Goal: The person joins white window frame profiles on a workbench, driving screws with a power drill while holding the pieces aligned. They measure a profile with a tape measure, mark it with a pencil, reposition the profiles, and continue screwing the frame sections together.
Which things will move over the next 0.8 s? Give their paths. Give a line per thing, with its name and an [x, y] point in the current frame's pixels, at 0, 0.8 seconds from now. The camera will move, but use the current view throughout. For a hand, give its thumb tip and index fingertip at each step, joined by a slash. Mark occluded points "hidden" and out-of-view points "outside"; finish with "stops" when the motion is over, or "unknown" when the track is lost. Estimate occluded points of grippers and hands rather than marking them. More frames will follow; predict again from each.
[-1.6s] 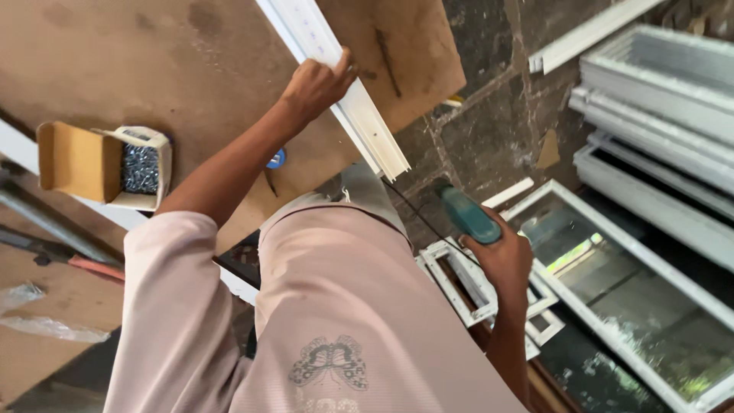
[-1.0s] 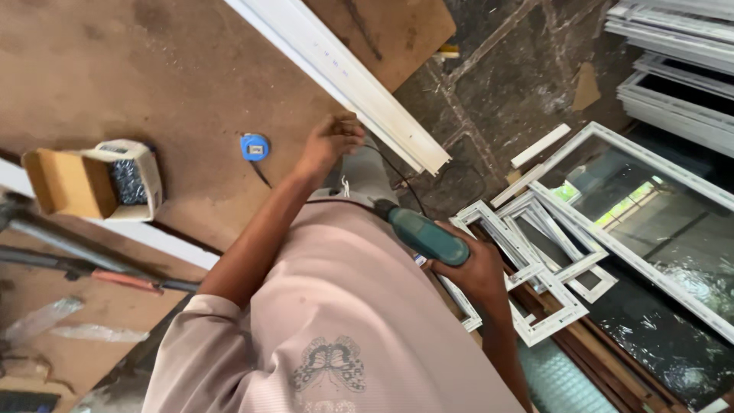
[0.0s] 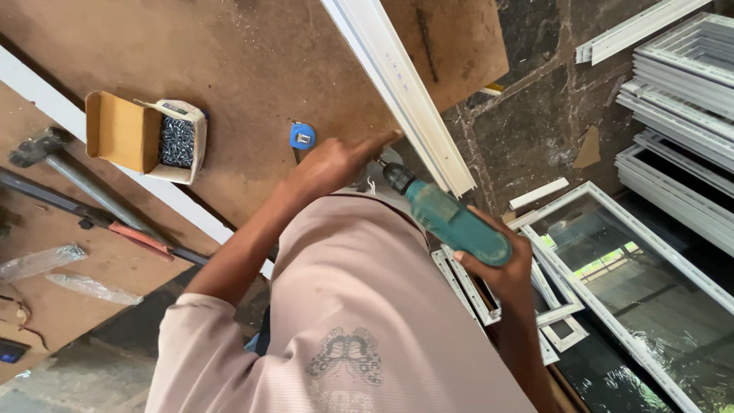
teal corded power drill: [454, 223] outside
white window frame profile: [388, 63] [374, 30]
left hand: [364, 161]/[391, 130] outside
right hand: [456, 254]/[472, 209] outside

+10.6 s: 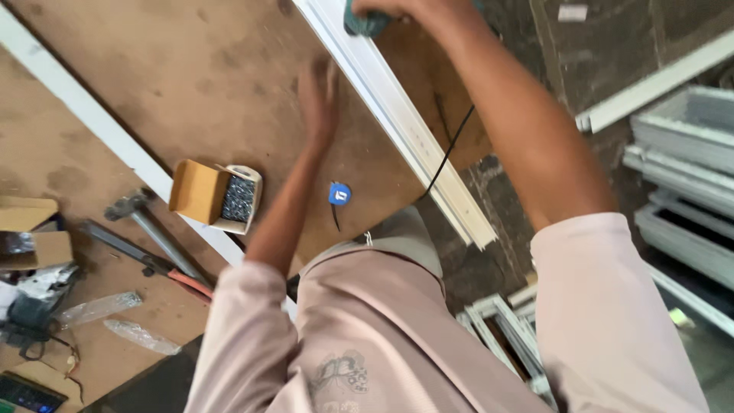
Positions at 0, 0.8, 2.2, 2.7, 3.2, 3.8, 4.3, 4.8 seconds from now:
teal corded power drill: [367, 16] [333, 180] [303, 172] stops
white window frame profile: [384, 92] [384, 92] [454, 132] [465, 133] [439, 156] [438, 158] [447, 137] [398, 119]
left hand: [334, 61]/[326, 52] [305, 165]/[324, 155] [572, 288]/[626, 276] [606, 298]/[653, 299] [606, 298]/[630, 301] [610, 303]/[630, 304] [543, 268]/[556, 259] [464, 233]/[457, 227]
right hand: [358, 17]/[381, 13] [353, 211]/[351, 178] [680, 315]/[608, 266] outside/[674, 292] outside/[659, 297] [730, 377]/[652, 298] [563, 241]/[534, 221] [489, 205]/[485, 190]

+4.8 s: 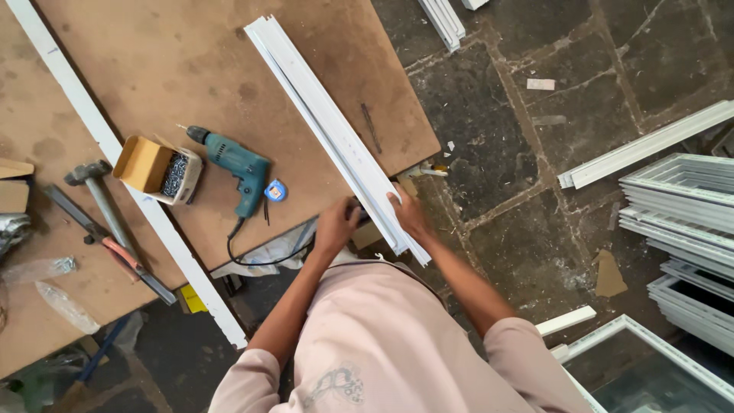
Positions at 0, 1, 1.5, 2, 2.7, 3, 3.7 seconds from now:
white window frame profile: [346, 140] [310, 109] [316, 124] [336, 138] [360, 144] [339, 146] [305, 148]
white window frame profile: [327, 143] [309, 128] [308, 139] [316, 148] [338, 155] [330, 155] [302, 151]
left hand: [358, 211]/[353, 207] [303, 111]/[320, 97] [310, 122]/[323, 110] [314, 130]/[323, 111] [279, 203]/[244, 188] [274, 195]/[235, 186] [233, 175]/[205, 167]
right hand: [388, 190]/[392, 181] [358, 219]/[386, 189] [365, 222]/[386, 192] [378, 212]/[395, 180] [397, 218]/[411, 182] [390, 220]/[409, 181] [368, 230]/[387, 193]

